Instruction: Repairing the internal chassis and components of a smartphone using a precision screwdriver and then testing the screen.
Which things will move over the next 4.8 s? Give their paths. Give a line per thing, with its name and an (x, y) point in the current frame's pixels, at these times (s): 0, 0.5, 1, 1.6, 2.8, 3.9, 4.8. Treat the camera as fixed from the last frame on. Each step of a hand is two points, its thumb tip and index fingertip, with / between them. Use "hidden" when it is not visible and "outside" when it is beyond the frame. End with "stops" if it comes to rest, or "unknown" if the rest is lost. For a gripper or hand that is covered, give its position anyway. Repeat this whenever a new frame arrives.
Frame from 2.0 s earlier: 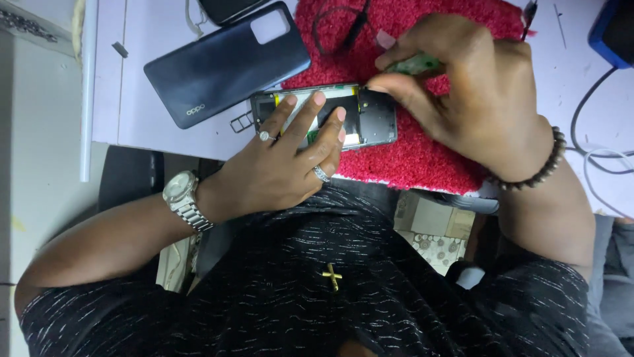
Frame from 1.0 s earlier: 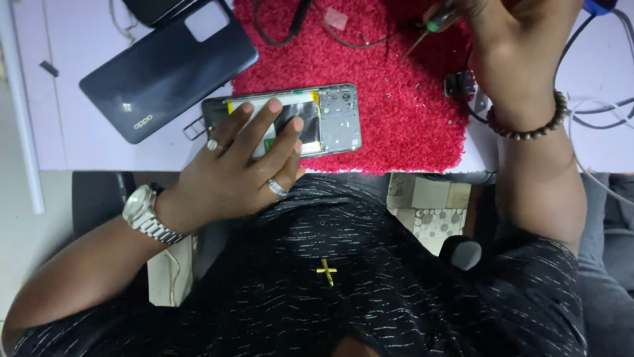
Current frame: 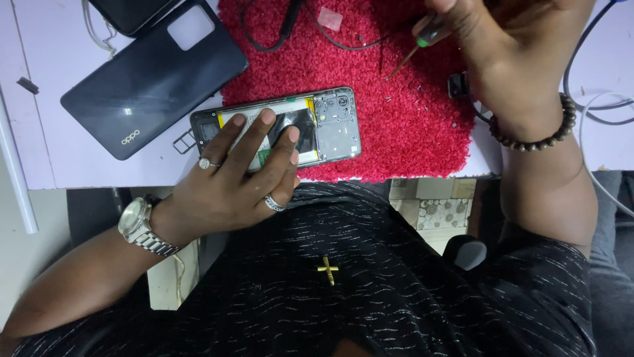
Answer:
green precision screwdriver: (432, 33) (416, 38) (407, 39) (397, 100) (375, 95) (411, 64) (450, 38)
left hand: (299, 160)/(296, 157) (302, 171)/(293, 154) (299, 167)/(287, 152) (297, 176)/(286, 152) (293, 156)/(291, 148) (301, 163)/(293, 155) (297, 165)/(296, 156)
right hand: outside/(440, 1) (430, 8)/outside (414, 23)/outside (461, 106)/(376, 81) (387, 111)/(369, 87) (388, 87)/(428, 34) (452, 12)/(442, 29)

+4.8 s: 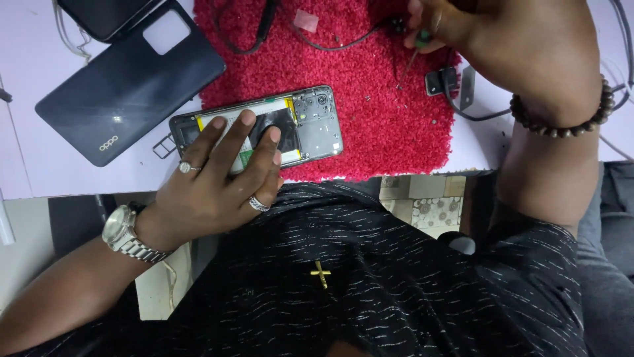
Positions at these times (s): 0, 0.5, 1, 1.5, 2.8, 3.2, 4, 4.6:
green precision screwdriver: (424, 37) (401, 20) (387, 20) (393, 22) (386, 34) (359, 75) (352, 67) (375, 62)
left hand: (280, 166)/(278, 156) (283, 167)/(280, 159) (281, 186)/(274, 147) (284, 193)/(277, 142) (285, 196)/(278, 143) (286, 190)/(278, 147) (280, 174)/(275, 149) (297, 190)/(278, 140)
right hand: (424, 11)/(416, 28) outside (367, 17)/outside (371, 19)/outside (361, 33)/outside (333, 100)/(344, 46) (329, 91)/(362, 45) (329, 100)/(396, 27)

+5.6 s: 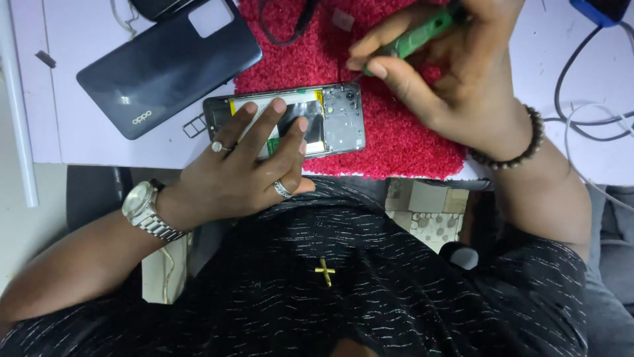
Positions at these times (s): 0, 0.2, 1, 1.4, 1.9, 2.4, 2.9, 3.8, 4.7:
green precision screwdriver: (411, 41) (440, 11) (448, 45) (444, 34) (447, 34) (421, 53) (394, 58) (405, 62) (405, 60)
left hand: (322, 190)/(301, 147) (318, 187)/(301, 145) (318, 182)/(299, 151) (316, 179)/(299, 151) (318, 178)/(300, 152) (318, 182)/(304, 131) (317, 182)/(300, 137) (343, 156)/(319, 133) (337, 142)/(318, 151)
right hand: (373, 64)/outside outside (433, 39)/(436, 44) (423, 44)/(440, 57) (424, 47)/(436, 49) (390, 58)/(480, 1) (366, 72)/(424, 3) (362, 82)/outside (359, 77)/(443, 4)

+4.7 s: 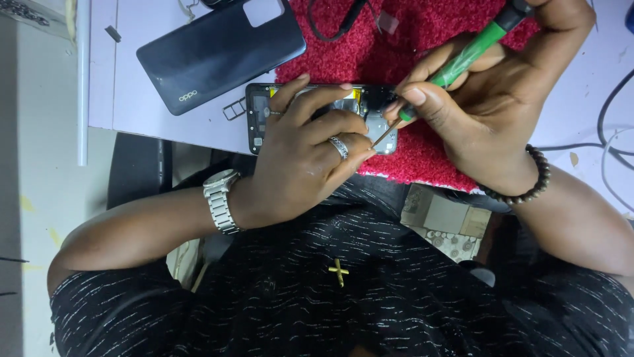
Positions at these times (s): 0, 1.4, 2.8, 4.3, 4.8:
green precision screwdriver: (458, 65) (465, 114) (475, 125) (446, 125) (446, 139)
left hand: (374, 143)/(355, 149) (376, 141)/(358, 143) (367, 184)/(359, 116) (370, 162)/(352, 113) (367, 158)/(348, 111)
right hand: (406, 80)/(507, 12) (393, 117)/(550, 69) (543, 71)/(431, 128) (480, 98)/(459, 109) (483, 110)/(488, 111)

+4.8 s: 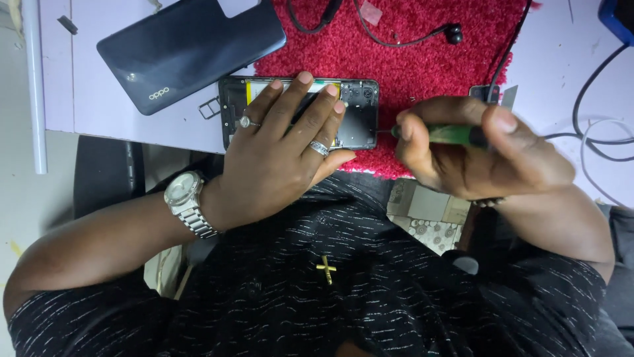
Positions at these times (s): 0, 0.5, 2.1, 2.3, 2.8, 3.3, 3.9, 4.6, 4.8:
green precision screwdriver: (440, 134) (441, 120) (440, 129) (437, 120) (436, 114) (436, 112) (429, 123) (428, 131) (424, 124)
left hand: (358, 154)/(338, 105) (358, 157)/(337, 105) (362, 157)/(339, 101) (363, 158)/(339, 101) (348, 192)/(354, 108) (337, 134)/(359, 125) (336, 134)/(361, 127) stops
right hand: (477, 105)/(481, 105) (452, 117)/(424, 125) (404, 144)/(513, 107) (414, 140)/(461, 94) (410, 141)/(428, 94) (419, 136)/(435, 75) (407, 156)/(420, 126) (421, 134)/(439, 111) (410, 142)/(417, 97)

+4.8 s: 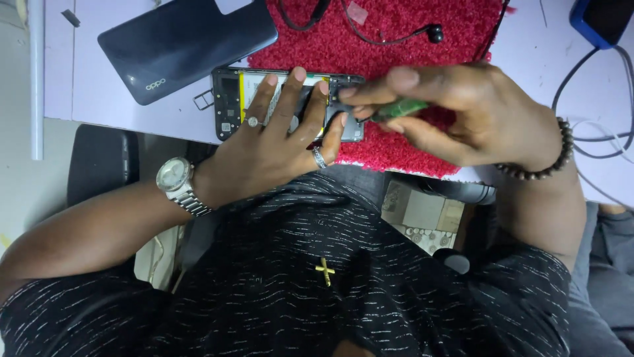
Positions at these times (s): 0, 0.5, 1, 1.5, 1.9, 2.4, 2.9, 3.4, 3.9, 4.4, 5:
green precision screwdriver: (397, 109) (406, 96) (409, 93) (481, 31) (493, 33) (484, 40) (486, 37) (491, 38) (444, 25) (418, 24) (420, 29)
left hand: (318, 129)/(343, 120) (326, 130)/(340, 118) (325, 131)/(340, 117) (321, 122)/(344, 116) (326, 130)/(343, 117) (326, 125)/(344, 117) (325, 125)/(343, 117) (326, 125)/(343, 117) (330, 125)/(334, 111) stops
right hand: (387, 129)/(387, 80) (384, 120)/(415, 69) (370, 129)/(427, 66) outside (459, 45)/(540, 5) (449, 51)/outside (450, 50)/outside (454, 50)/outside (400, 23)/outside (377, 25)/outside (382, 28)/outside

